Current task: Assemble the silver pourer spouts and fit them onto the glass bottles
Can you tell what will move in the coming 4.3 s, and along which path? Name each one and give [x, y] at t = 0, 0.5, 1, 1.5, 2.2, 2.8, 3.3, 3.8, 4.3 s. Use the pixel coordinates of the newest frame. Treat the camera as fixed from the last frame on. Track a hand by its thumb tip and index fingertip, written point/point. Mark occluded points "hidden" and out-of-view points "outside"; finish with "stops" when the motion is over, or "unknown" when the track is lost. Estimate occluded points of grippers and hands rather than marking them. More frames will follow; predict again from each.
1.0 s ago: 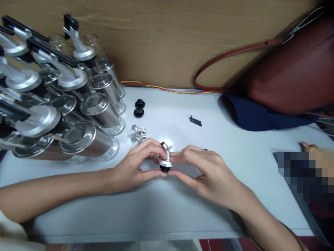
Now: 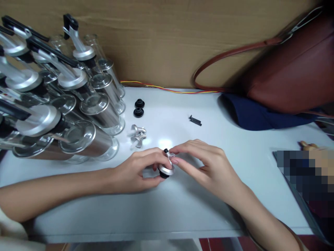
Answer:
silver pourer spout with black stopper: [166, 167] [168, 161] [166, 157] [166, 158] [169, 163] [168, 162] [168, 158] [167, 155] [168, 158]
black plastic lever: [195, 122] [195, 122] [194, 126] [190, 129] [180, 141] [176, 144] [175, 142] [172, 141] [171, 143]
left hand: [162, 174]/[171, 173] [164, 170]/[177, 166] [165, 170]/[174, 161] [162, 170]/[165, 140] [165, 176]/[168, 138] [165, 175]/[169, 140] [164, 171]/[170, 138] [164, 170]/[169, 137] [165, 173]/[168, 140]
right hand: [173, 156]/[171, 157] [198, 134]/[196, 130] [198, 136]/[193, 133] [194, 140]/[189, 141] [187, 143]/[188, 149] [186, 146]/[182, 150] [182, 149]/[180, 151] [170, 166]/[173, 145] [173, 164]/[170, 150]

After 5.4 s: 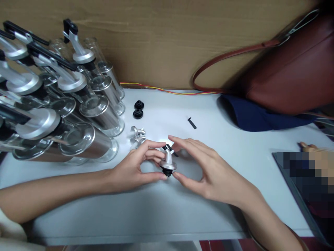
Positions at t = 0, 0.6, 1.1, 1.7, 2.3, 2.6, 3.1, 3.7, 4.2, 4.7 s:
silver pourer spout with black stopper: [168, 164] [165, 166] [165, 168] [169, 161] [167, 168] [171, 171] [169, 175] [171, 171] [176, 172] [175, 179]
black plastic lever: [170, 149] [164, 152] [164, 154] [164, 149] [163, 154] [165, 157] [165, 162] [166, 161] [165, 164] [166, 167]
left hand: [166, 179]/[164, 147] [167, 182]/[164, 150] [168, 184]/[163, 152] [166, 170]/[163, 148] [159, 159]/[161, 154] [163, 166]/[164, 156] [161, 166]/[164, 161] [161, 165]/[159, 164] [168, 176]/[162, 166] [165, 170]/[156, 173]
right hand: [174, 170]/[166, 140] [168, 170]/[167, 162] [169, 170]/[169, 169] [170, 172]/[172, 160] [167, 183]/[166, 158] [170, 179]/[170, 173] [166, 184]/[173, 176] [166, 181]/[174, 167] [174, 175]/[173, 174] [173, 184]/[168, 170]

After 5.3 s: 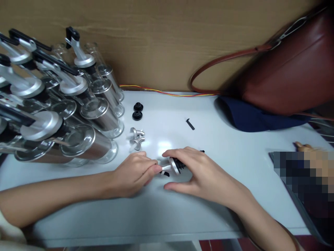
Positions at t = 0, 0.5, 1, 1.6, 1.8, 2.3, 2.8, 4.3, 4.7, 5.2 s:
silver pourer spout with black stopper: [173, 166] [177, 172] [174, 177] [169, 177] [169, 177] [178, 220] [171, 149] hidden hidden hidden
black plastic lever: [165, 174] [164, 177] [166, 179] [164, 164] [165, 170] [170, 211] [169, 118] hidden hidden hidden
glass bottle with steel sleeve: [109, 77] [109, 77] [109, 77] [109, 77] [109, 77] [109, 77] hidden hidden outside [190, 206]
left hand: [160, 163]/[148, 184] [164, 170]/[158, 177] [161, 170]/[153, 182] [157, 160]/[146, 178] [160, 179]/[149, 184] unknown
right hand: [164, 186]/[163, 157] [168, 176]/[171, 170] [164, 189]/[167, 179] [168, 170]/[161, 166] [167, 182]/[165, 178] [173, 221]/[155, 210] [158, 162]/[145, 144] unknown

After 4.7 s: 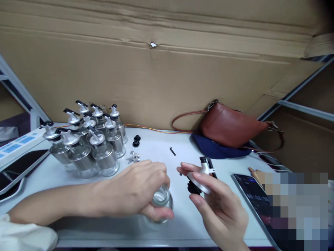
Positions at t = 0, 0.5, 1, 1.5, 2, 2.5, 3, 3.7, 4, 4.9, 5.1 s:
silver pourer spout with black stopper: [200, 179] [174, 171] [174, 169] [176, 169] [174, 168] [169, 177] [168, 179] [169, 129] [145, 97] [120, 108] [121, 107]
black plastic lever: [210, 166] [182, 157] [177, 156] [181, 160] [178, 159] [175, 171] [174, 175] [174, 120] [146, 88] [120, 103] [122, 102]
glass bottle with steel sleeve: [160, 202] [165, 192] [163, 192] [164, 193] [163, 195] [163, 195] [163, 179] [163, 160] [145, 124] [123, 124] [124, 122]
left hand: [179, 217]/[166, 194] [180, 201]/[179, 193] [172, 180]/[173, 191] [176, 181]/[172, 191] [172, 173]/[179, 194] [173, 182]/[179, 197] [180, 192]/[173, 191] [151, 194]/[155, 164] [148, 179]/[148, 151] [151, 195]/[157, 191] [151, 195]/[158, 190]
right hand: [189, 196]/[192, 175] [167, 194]/[171, 156] [166, 192]/[159, 166] [167, 192]/[162, 163] [165, 191]/[157, 163] [164, 189]/[153, 180] [163, 180]/[154, 180] [167, 139]/[158, 137] [143, 102]/[140, 99] [120, 111]/[119, 103] [123, 115]/[123, 101]

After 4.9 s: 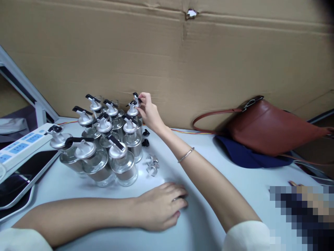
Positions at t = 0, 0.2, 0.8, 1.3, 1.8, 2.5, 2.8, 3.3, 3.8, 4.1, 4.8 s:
black ribbed stopper: [146, 132] [146, 132] [148, 131] [161, 138] stops
black ribbed stopper: [146, 143] [146, 143] [146, 143] [153, 142] [153, 140] stops
silver pourer spout: [153, 162] [153, 162] [153, 162] [153, 162] [150, 161] [183, 170] [185, 180] [176, 186] stops
small black nozzle tip: [210, 183] [210, 183] [210, 183] [210, 183] [210, 183] [210, 183] [210, 183] [210, 183] [209, 182] [209, 182] [188, 174]
left hand: [180, 216]/[187, 209] [180, 216]/[187, 208] [180, 215]/[188, 208] [180, 215]/[188, 207] [179, 215]/[188, 209] [183, 204]/[170, 191] [181, 196]/[181, 178] [179, 197]/[174, 185] [179, 192]/[173, 183] [179, 192]/[174, 182] [181, 194]/[179, 176]
right hand: [137, 108]/[136, 97] [140, 113]/[140, 96] [143, 139]/[143, 136] [155, 140]/[156, 141] [155, 163]/[149, 158] [184, 170]/[184, 168] [187, 179]/[182, 175] [202, 161]/[199, 166] [209, 180]/[209, 185] [210, 180]/[206, 183] [188, 173]/[187, 175]

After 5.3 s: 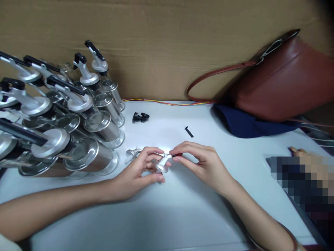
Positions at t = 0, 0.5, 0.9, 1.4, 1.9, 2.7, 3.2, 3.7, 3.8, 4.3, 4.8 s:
black ribbed stopper: [145, 117] [145, 117] [145, 117] [145, 117] [145, 117] [145, 117] hidden hidden hidden [171, 152] [164, 164]
silver pourer spout: [163, 165] [164, 167] [165, 172] [165, 174] [165, 174] [164, 166] [199, 139] [203, 137] [203, 137] [202, 139] [186, 162]
small black nozzle tip: [174, 155] [175, 158] [177, 163] [177, 166] hidden hidden [196, 136] [201, 142] [200, 142] [199, 140] hidden
left hand: [164, 178]/[162, 156] [165, 183]/[165, 160] [165, 187]/[166, 165] [165, 192]/[168, 165] [165, 190]/[168, 163] [163, 179]/[161, 162] [154, 124]/[160, 111] [155, 122]/[158, 121] [155, 123]/[159, 121] [167, 152]/[170, 152] [157, 172]/[161, 173]
right hand: [173, 157]/[168, 158] [176, 157]/[169, 157] [175, 164]/[160, 159] [177, 165]/[166, 165] [169, 165]/[166, 169] [170, 157]/[171, 164] [216, 136]/[216, 143] [219, 130]/[222, 131] [218, 131]/[221, 131] [216, 131]/[210, 129] [190, 153]/[188, 160]

